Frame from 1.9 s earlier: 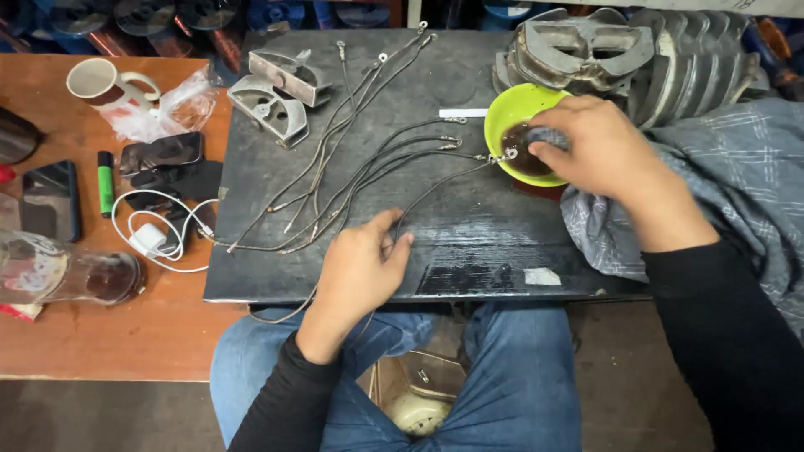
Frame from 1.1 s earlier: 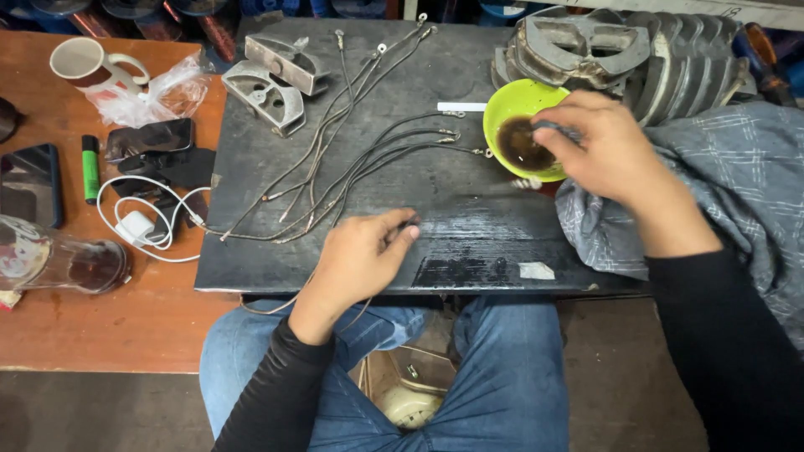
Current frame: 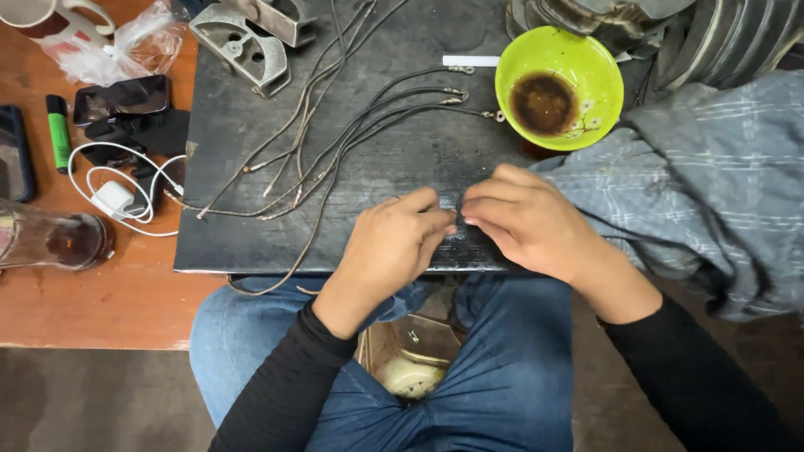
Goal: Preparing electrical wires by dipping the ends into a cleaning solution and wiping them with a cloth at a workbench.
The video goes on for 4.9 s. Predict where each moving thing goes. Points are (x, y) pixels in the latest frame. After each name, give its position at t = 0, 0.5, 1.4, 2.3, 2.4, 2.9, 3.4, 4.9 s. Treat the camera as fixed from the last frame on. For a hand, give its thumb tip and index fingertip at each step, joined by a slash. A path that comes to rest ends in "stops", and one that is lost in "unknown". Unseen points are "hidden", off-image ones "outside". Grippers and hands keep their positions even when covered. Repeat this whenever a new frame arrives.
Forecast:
dark wire with ring terminal: (457, 216) (460, 216) (459, 214) (415, 224) (417, 223) (414, 227) (418, 225) (425, 214)
grey plaid cloth: (703, 188) (702, 187) (712, 193) (669, 207) (670, 204) (656, 207) (669, 210) (680, 206)
left hand: (447, 228)/(444, 234) (450, 228)/(445, 235) (446, 233)/(441, 226) (400, 234)/(392, 234) (400, 234)/(393, 234) (402, 237)/(393, 239) (401, 237)/(394, 234) (417, 233)/(401, 232)
right hand: (467, 218)/(464, 221) (468, 217)/(468, 221) (506, 216)/(499, 210) (428, 215)/(428, 217) (437, 214)/(432, 214) (431, 224)/(436, 225) (440, 217)/(441, 215) (442, 222)/(441, 225)

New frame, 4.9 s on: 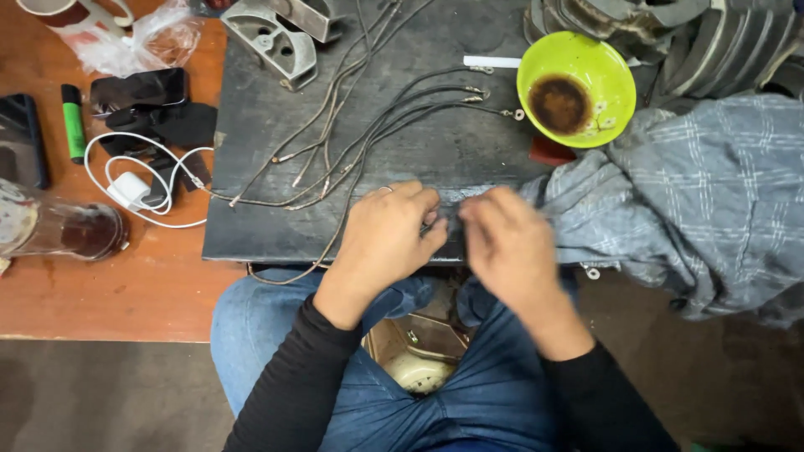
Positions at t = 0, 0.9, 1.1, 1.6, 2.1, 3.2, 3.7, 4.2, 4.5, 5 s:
dark wire with ring terminal: (450, 207) (457, 209) (464, 208) (458, 210) (458, 206) (476, 226) (483, 252) (476, 241) (478, 247) (478, 260)
grey plaid cloth: (697, 198) (695, 200) (703, 200) (700, 202) (698, 201) (690, 178) (656, 179) (650, 203) (650, 201) (643, 200)
left hand: (441, 226)/(426, 224) (451, 223)/(440, 222) (451, 223)/(441, 222) (448, 224)/(438, 222) (453, 227)/(443, 221) (468, 232)/(482, 226) (480, 257)/(483, 276) (480, 242)/(465, 258) (471, 248)/(461, 262) (459, 262)/(457, 266)
right hand: (466, 214)/(465, 218) (465, 218)/(464, 217) (519, 217)/(521, 220) (528, 200)/(526, 199) (518, 200)/(519, 199) (756, 225)/(736, 206) (577, 250)/(574, 232) (496, 253)/(492, 234) (490, 258)/(491, 256) (486, 269)/(492, 272)

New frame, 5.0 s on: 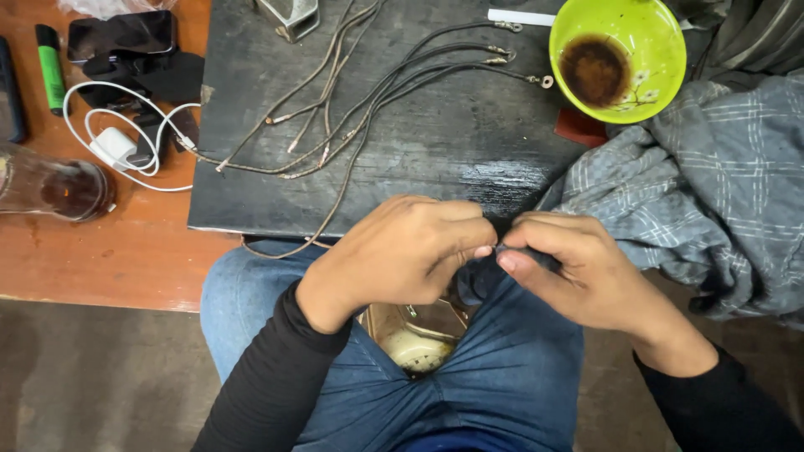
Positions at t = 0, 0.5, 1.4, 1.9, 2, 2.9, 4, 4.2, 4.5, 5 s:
dark wire with ring terminal: (494, 247) (483, 233) (488, 245) (486, 229) (486, 228) (485, 228) (509, 241) (513, 242) (510, 247) (515, 263)
grey plaid cloth: (699, 191) (714, 194) (710, 195) (712, 191) (709, 189) (705, 193) (717, 209) (729, 209) (740, 204) (753, 208)
left hand: (472, 249)/(470, 254) (466, 231)/(456, 244) (474, 255)/(465, 258) (479, 227)/(468, 238) (476, 228)/(467, 239) (479, 223)/(466, 236) (492, 244)/(505, 244) (498, 242)/(500, 250) (506, 248)/(506, 264) (507, 264)/(503, 286)
right hand: (502, 258)/(507, 261) (525, 257)/(523, 262) (501, 258)/(491, 255) (493, 243)/(490, 243) (493, 240)/(491, 249) (486, 233)/(492, 236) (525, 234)/(537, 281) (509, 254)/(518, 251) (519, 245)/(520, 240) (529, 269)/(546, 261)

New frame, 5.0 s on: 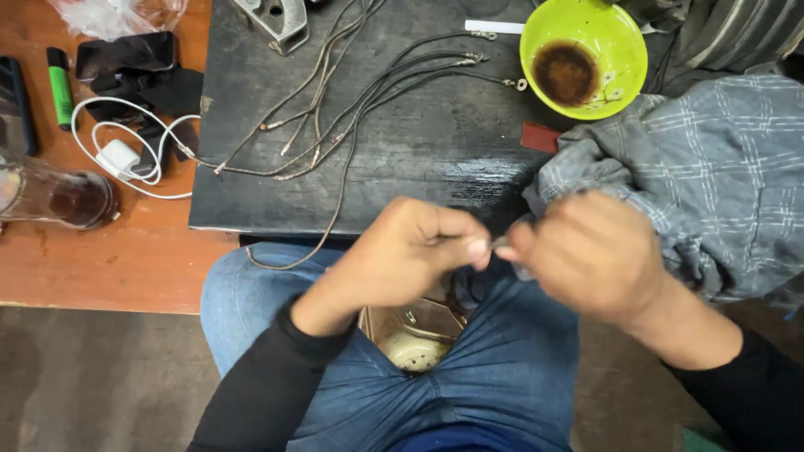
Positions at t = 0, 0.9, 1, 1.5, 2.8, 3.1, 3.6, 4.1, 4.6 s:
dark wire with ring terminal: (491, 245) (487, 243) (489, 257) (489, 262) (479, 238) (481, 239) (481, 240) (475, 241) (490, 247)
grey plaid cloth: (691, 180) (680, 200) (678, 198) (669, 198) (660, 193) (659, 194) (665, 195) stops
left hand: (485, 248)/(482, 268) (454, 242)/(480, 241) (441, 243)/(478, 244) (448, 256)/(479, 250) (441, 253)/(462, 243) (444, 245)/(476, 240) (472, 246)/(472, 266) (461, 249)/(450, 260) (460, 259)/(470, 259)
right hand: (502, 249)/(518, 241) (515, 260)/(528, 278) (521, 269)/(535, 303) (527, 271)/(539, 309) (520, 249)/(520, 236) (522, 255)/(517, 245) (514, 241)/(518, 229) (496, 245)/(498, 231) (497, 258)/(506, 251)

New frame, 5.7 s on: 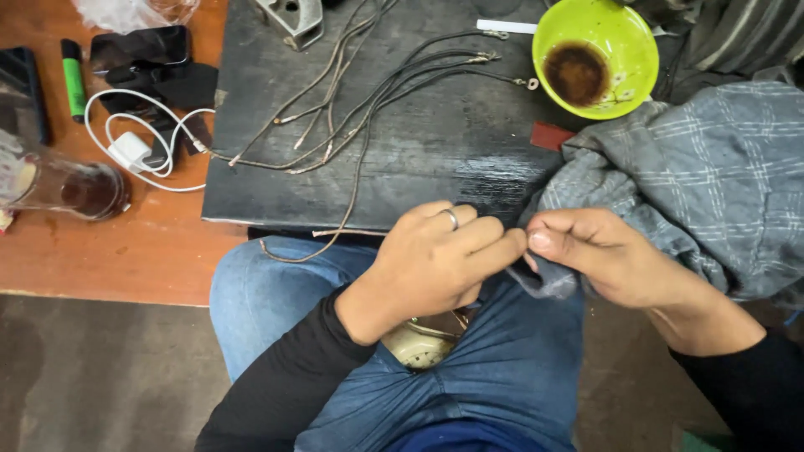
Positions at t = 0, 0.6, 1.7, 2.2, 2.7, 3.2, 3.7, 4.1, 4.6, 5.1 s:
dark wire with ring terminal: (515, 245) (513, 241) (505, 247) (483, 221) (472, 215) (467, 209) (469, 207) (466, 203) (463, 193) (480, 213)
grey plaid cloth: (688, 188) (697, 185) (709, 177) (684, 188) (670, 196) (659, 187) (664, 185) (677, 184) (680, 192) (727, 177)
left hand: (495, 242)/(518, 235) (487, 241)/(506, 239) (516, 248)/(515, 267) (478, 219)/(476, 234) (459, 212)/(464, 234) (446, 209)/(454, 215) (447, 207)/(456, 217) (446, 205)/(454, 212) (451, 195)/(457, 211) (472, 213)/(471, 222)
right hand: (532, 236)/(539, 273) (526, 242)/(529, 243) (542, 245)/(545, 234) (755, 133)/(740, 140) (671, 84)/(672, 59) (601, 82)/(595, 59) (612, 58)/(612, 46) (616, 29)/(612, 45) (641, 69)/(606, 59) (514, 228)/(512, 217)

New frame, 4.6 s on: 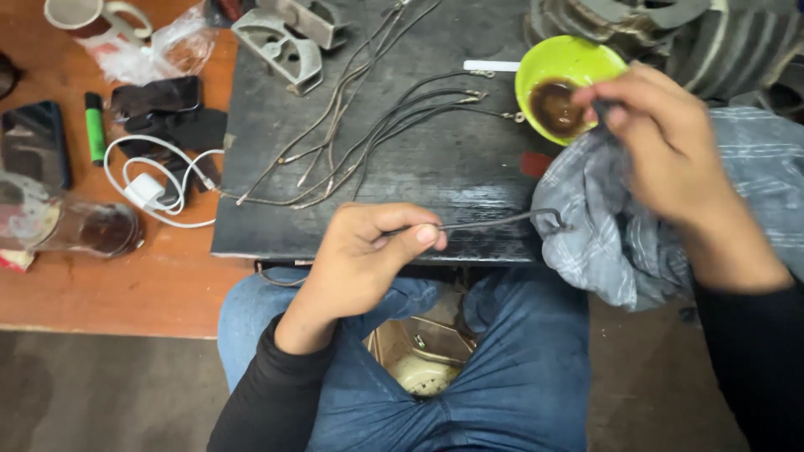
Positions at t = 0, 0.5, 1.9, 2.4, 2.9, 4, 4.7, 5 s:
dark wire with ring terminal: (447, 227) (464, 245) (479, 277) (487, 281) (488, 273) (476, 252) (487, 269) (494, 291)
grey plaid cloth: (653, 220) (681, 214) (662, 222) (670, 222) (671, 221) (676, 214) stops
left hand: (436, 230)/(442, 244) (456, 245)/(457, 253) (445, 266)/(474, 264) (459, 276)/(475, 269) (455, 267)/(476, 268) (459, 248)/(465, 246) (488, 269)/(462, 273) (480, 275)/(477, 289)
right hand: (608, 108)/(577, 99) (494, 260)/(492, 250) (495, 278)/(496, 288) (514, 281)/(517, 297) (519, 281)/(520, 285) (511, 272)/(525, 273) (499, 278)/(494, 271) (510, 294)/(508, 309)

